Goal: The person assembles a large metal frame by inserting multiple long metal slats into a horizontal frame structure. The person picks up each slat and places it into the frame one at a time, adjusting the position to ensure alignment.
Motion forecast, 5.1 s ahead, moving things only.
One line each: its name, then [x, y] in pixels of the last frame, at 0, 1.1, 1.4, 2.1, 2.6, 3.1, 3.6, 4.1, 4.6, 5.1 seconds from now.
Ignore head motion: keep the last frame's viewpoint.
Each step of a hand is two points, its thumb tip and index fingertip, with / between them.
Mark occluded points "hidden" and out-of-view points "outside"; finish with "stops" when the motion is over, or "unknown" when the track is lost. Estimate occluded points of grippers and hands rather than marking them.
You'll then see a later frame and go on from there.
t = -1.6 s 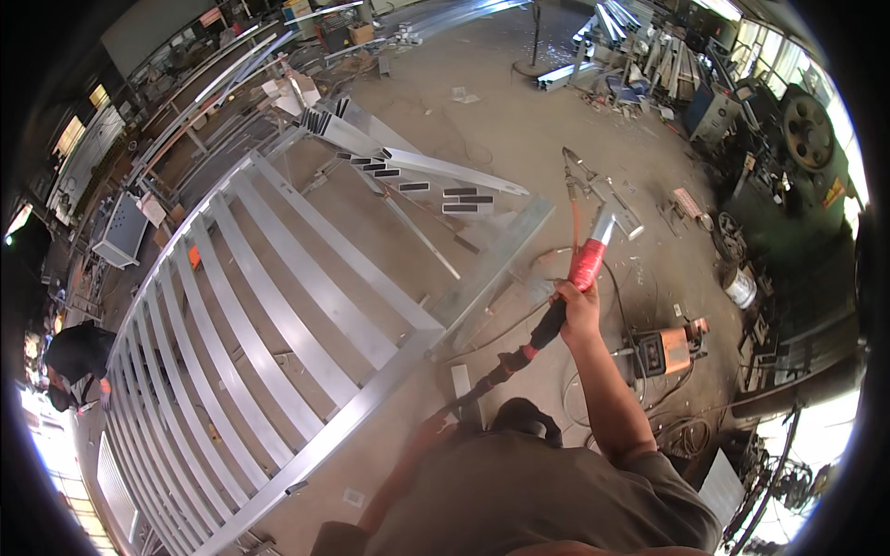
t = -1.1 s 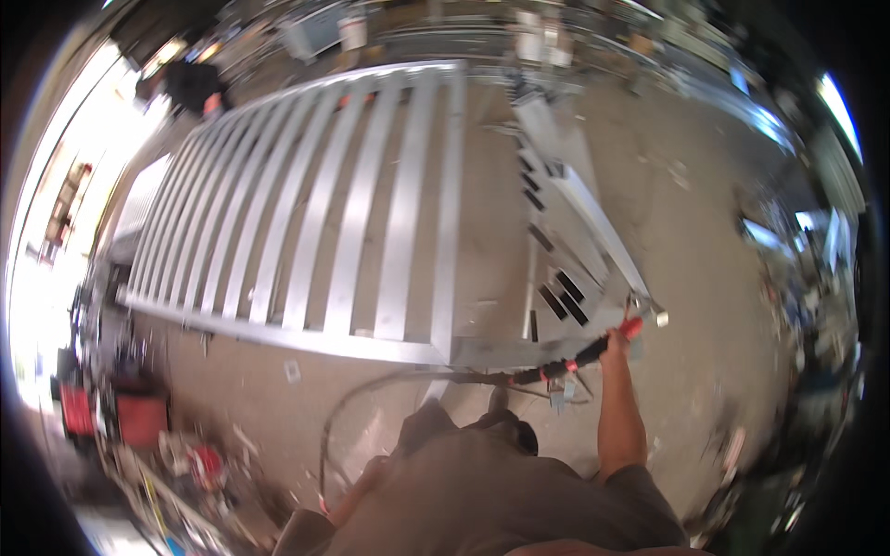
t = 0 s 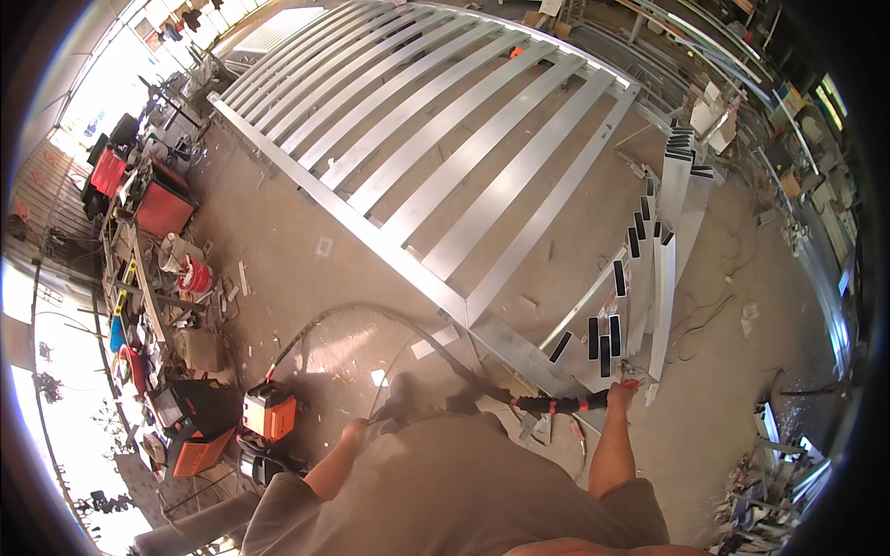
red and black welding torch: [608, 396] [572, 394] stops
large slatted metal frame: [424, 125] [424, 125] [424, 125] [424, 125] [424, 125] [387, 160] [333, 161] [333, 174] [356, 150] [375, 115]
left hand: [369, 428]/[368, 425] [322, 399]/[323, 398] [313, 394]/[314, 393] [287, 339]/[289, 344] [240, 200]/[245, 205] [246, 120]/[249, 123] [266, 99]/[261, 102] [263, 104]/[258, 111] stops
right hand: [614, 384]/[635, 386] [442, 382]/[451, 377] [393, 309]/[399, 305] [373, 180]/[396, 183] [344, 163]/[357, 171] [363, 164]/[374, 188] [357, 161]/[371, 189] stops

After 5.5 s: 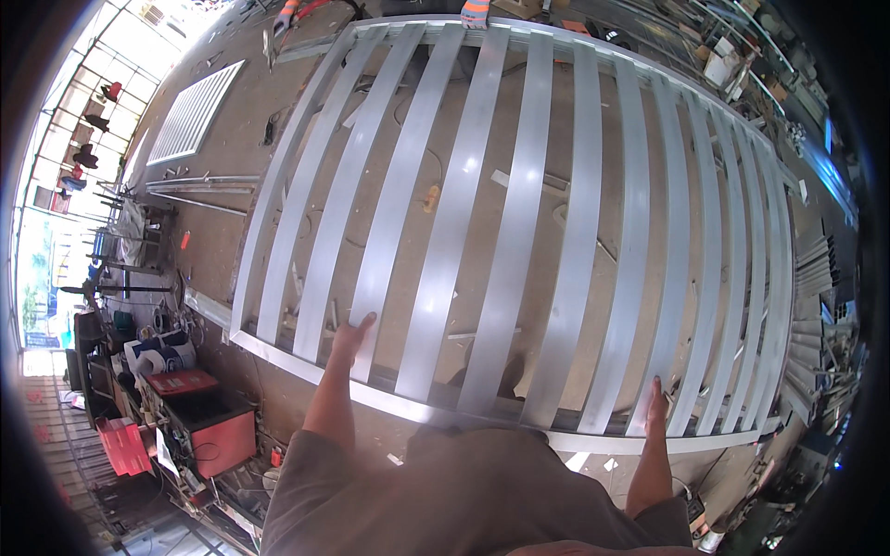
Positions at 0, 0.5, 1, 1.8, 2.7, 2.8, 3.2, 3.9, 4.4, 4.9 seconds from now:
large slatted metal frame: [517, 222] [519, 217] [520, 214] [516, 218] [569, 237] [571, 236] [592, 248] [580, 263] [554, 255] [560, 229]
left hand: [374, 316]/[361, 322] [368, 313]/[348, 322] [363, 311]/[345, 323] [362, 312]/[348, 324] [343, 312]/[337, 318] [342, 311]/[335, 316] [338, 306]/[331, 313] [329, 307]/[324, 311] [344, 305]/[345, 319] [345, 304]/[344, 323]

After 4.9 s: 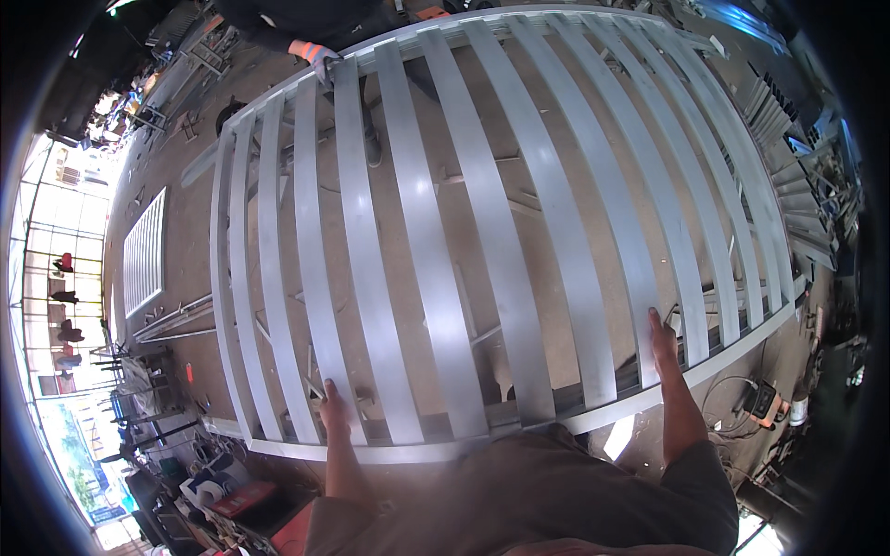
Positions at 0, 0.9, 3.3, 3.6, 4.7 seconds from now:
large slatted metal frame: [480, 222] [444, 224] outside outside outside

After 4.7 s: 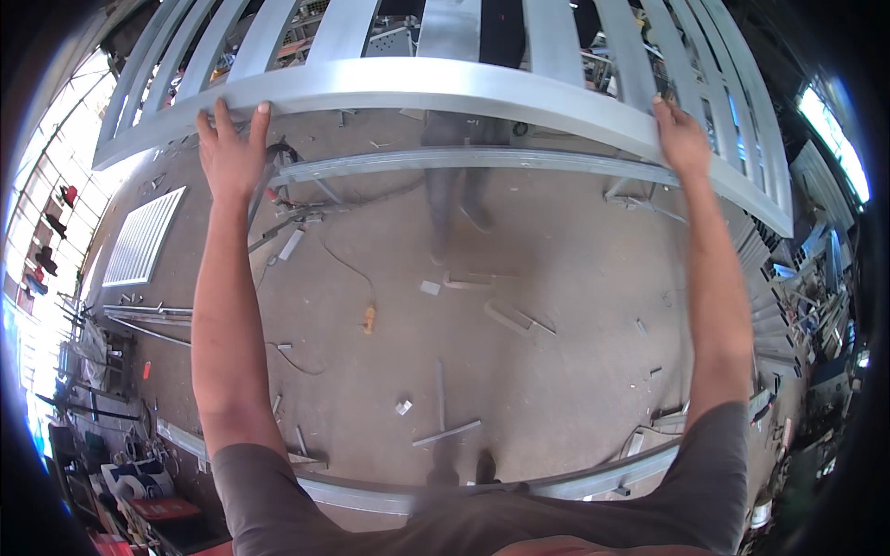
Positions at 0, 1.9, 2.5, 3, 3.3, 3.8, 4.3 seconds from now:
large slatted metal frame: [445, 42] [466, 359] [456, 380] [457, 379] [456, 374] [472, 358] [518, 387]
left hand: [261, 111]/[212, 103] [367, 498]/[366, 486] [387, 497]/[384, 495] [384, 497]/[380, 493] [386, 500]/[379, 491] [380, 501]/[388, 496] [376, 505]/[361, 491]
right hand: [644, 108]/[676, 112] [667, 400]/[664, 392] [643, 417]/[641, 419] [630, 424]/[631, 427] [626, 426]/[624, 428] [621, 432]/[625, 431] [604, 442]/[613, 441]

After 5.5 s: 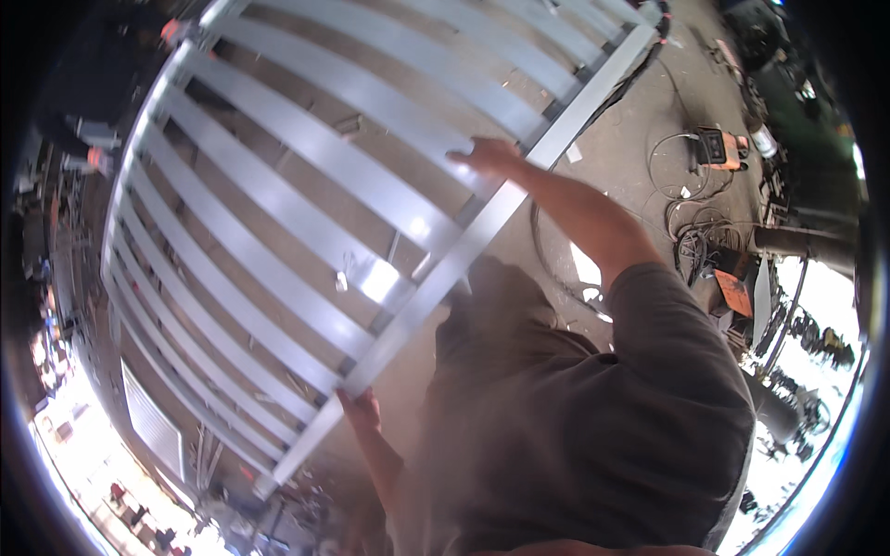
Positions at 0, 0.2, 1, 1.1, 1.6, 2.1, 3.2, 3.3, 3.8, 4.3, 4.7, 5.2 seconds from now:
large slatted metal frame: [327, 195] [311, 229] [339, 233] [335, 222] [331, 209] [333, 175] [389, 45] stops
left hand: [333, 388]/[352, 378] [337, 389]/[365, 396] [329, 371]/[312, 375] [329, 371]/[312, 376] [332, 371]/[317, 375] [415, 274]/[389, 262] [486, 163]/[455, 159] [504, 126]/[475, 119] outside outside outside outside
right hand: [447, 156]/[474, 146] [452, 154]/[479, 137] [487, 141]/[499, 116] [486, 139]/[499, 114] [485, 161]/[501, 138] [480, 223]/[475, 190] [656, 143]/[650, 141] [671, 112]/[663, 111] outside outside outside outside

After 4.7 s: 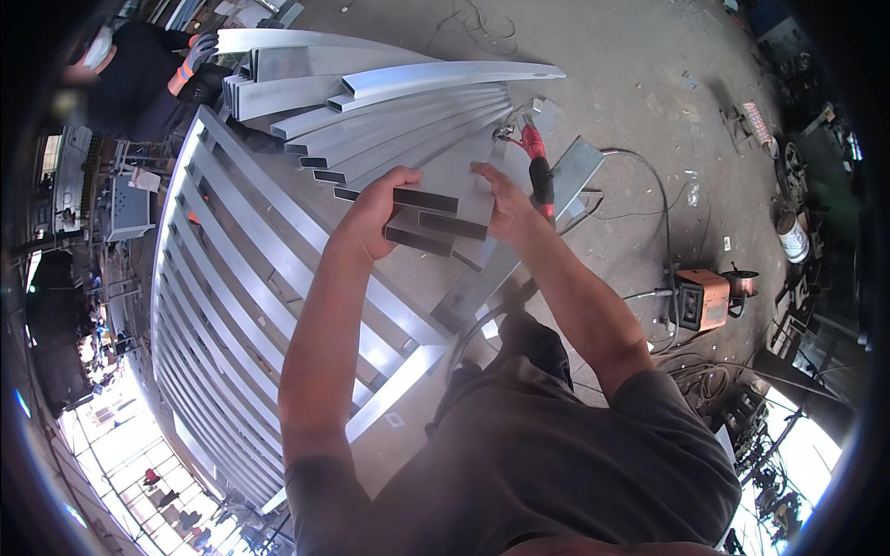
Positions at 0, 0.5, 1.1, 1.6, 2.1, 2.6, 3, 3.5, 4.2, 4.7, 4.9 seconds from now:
bundle of metal slats: [445, 202] [404, 161] [256, 462] outside outside outside [250, 527] [220, 498] [212, 461] [215, 451] [220, 446]
left hand: [416, 169]/[418, 182] [368, 99]/[399, 117] unknown
right hand: [473, 160]/[459, 172] [463, 150]/[435, 151] [382, 354]/[271, 341] outside outside outside [267, 517]/[271, 514] [243, 490]/[247, 483] [234, 471]/[233, 459] [244, 468]/[242, 455] [249, 465]/[249, 452]

